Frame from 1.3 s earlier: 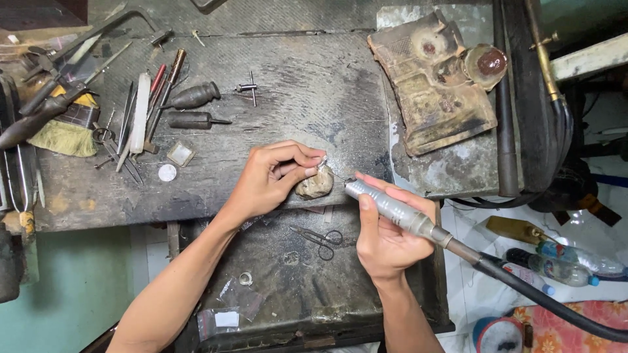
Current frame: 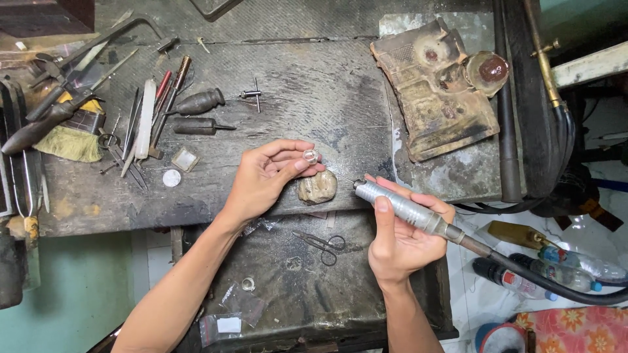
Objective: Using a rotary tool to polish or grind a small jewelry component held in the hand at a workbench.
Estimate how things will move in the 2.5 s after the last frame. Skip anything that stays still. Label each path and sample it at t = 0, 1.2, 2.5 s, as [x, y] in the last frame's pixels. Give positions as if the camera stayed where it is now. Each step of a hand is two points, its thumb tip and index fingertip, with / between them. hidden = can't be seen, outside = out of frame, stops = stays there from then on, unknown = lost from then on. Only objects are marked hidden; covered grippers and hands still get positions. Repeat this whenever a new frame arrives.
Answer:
silver rotary tool handpiece: [404, 209] [449, 101] [437, 93]
small silver ring: [310, 156] [292, 203] [305, 234]
left hand: [307, 164]/[312, 147] [298, 206]/[296, 173] [304, 236]/[306, 197]
right hand: [381, 195]/[412, 197] [486, 117]/[471, 108] [344, 226]/[345, 223]

